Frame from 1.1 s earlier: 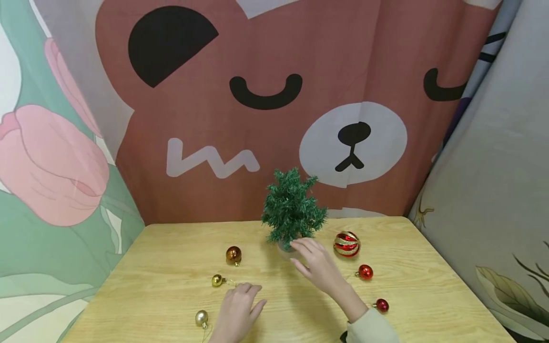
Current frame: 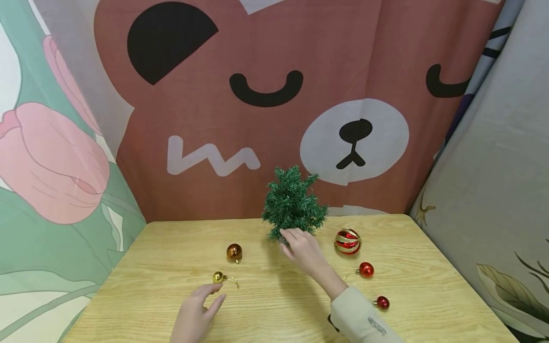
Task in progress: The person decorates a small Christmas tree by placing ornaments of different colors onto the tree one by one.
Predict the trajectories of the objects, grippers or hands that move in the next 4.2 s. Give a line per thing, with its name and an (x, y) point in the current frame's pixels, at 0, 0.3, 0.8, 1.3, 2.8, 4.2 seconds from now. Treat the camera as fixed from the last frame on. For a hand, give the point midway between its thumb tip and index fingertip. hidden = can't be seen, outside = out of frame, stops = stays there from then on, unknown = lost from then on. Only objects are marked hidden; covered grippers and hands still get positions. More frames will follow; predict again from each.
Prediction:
pale champagne-gold ball ornament: (202, 315) (202, 315) (202, 315) (202, 313) (210, 313) (239, 276)
left hand: (226, 292) (216, 294) (207, 301) (207, 312) (216, 314) (245, 276)

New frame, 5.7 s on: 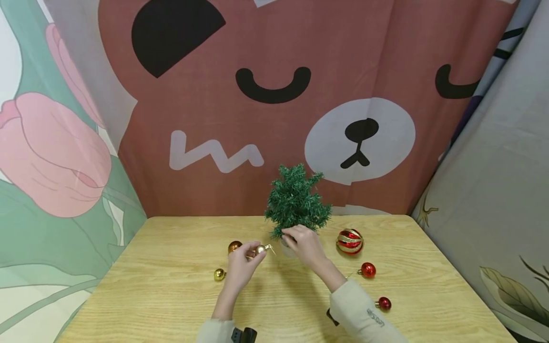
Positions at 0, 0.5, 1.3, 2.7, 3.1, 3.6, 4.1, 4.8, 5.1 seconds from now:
pale champagne-gold ball ornament: (260, 251) (264, 245) (269, 245) (282, 251) (282, 249) (280, 249) (278, 245) stops
left hand: (266, 249) (270, 243) (274, 243) (276, 252) (278, 247) (280, 241) (277, 234) (276, 230) (276, 230)

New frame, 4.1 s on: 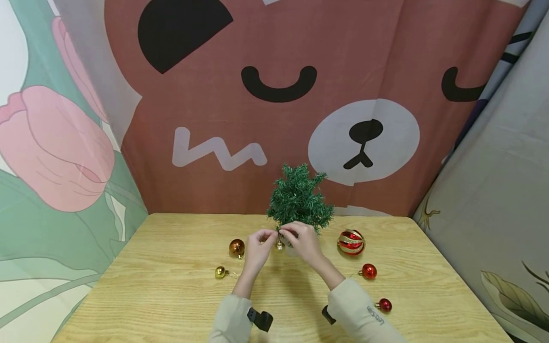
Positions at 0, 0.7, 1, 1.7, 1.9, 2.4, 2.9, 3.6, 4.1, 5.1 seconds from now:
left hand: (280, 234) (278, 229) (278, 229) (278, 232) (278, 233) (278, 233) (276, 236) (271, 246) (266, 253) (236, 254)
right hand: (282, 231) (283, 228) (283, 228) (284, 230) (284, 231) (284, 230) (284, 229) (284, 226) (286, 222) (293, 204)

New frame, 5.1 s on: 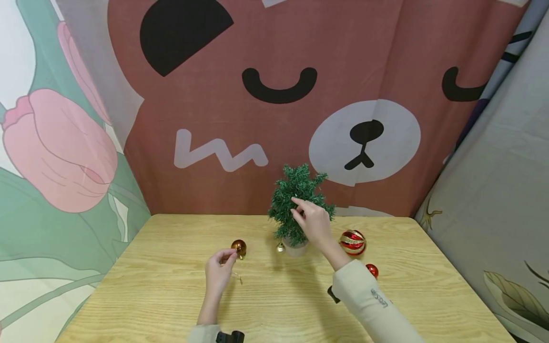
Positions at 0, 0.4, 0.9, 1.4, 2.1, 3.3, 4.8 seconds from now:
shiny yellow-gold ball ornament: (222, 272) (222, 272) (222, 272) (223, 272) (223, 271) (236, 261) (261, 237)
left hand: (238, 254) (224, 255) (219, 260) (222, 267) (224, 270) (239, 261) (262, 238)

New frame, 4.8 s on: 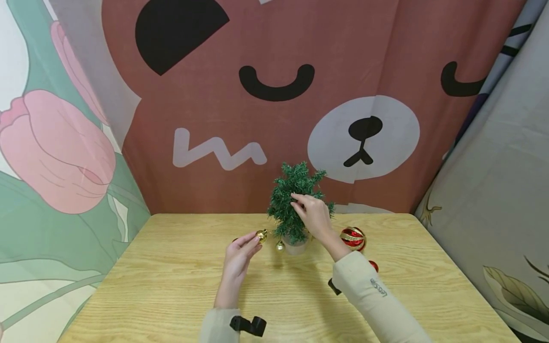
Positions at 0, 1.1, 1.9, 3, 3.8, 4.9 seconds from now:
shiny yellow-gold ball ornament: (260, 235) (274, 221) (277, 218) (276, 221) (287, 224) (287, 216)
left hand: (262, 237) (274, 220) (277, 215) (276, 219) (280, 221) (289, 203)
right hand: (293, 199) (293, 199) (292, 205) (289, 213) (288, 208) (292, 201)

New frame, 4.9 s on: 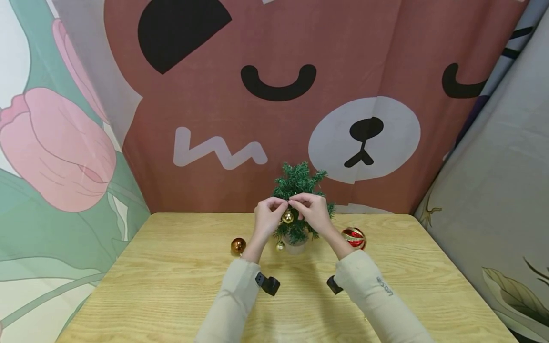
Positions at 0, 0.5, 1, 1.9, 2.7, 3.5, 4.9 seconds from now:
left hand: (290, 203) (290, 198) (291, 196) (289, 199) (283, 211) (271, 224) (255, 231)
right hand: (293, 201) (293, 195) (296, 192) (296, 197) (296, 194) (291, 183) (287, 182)

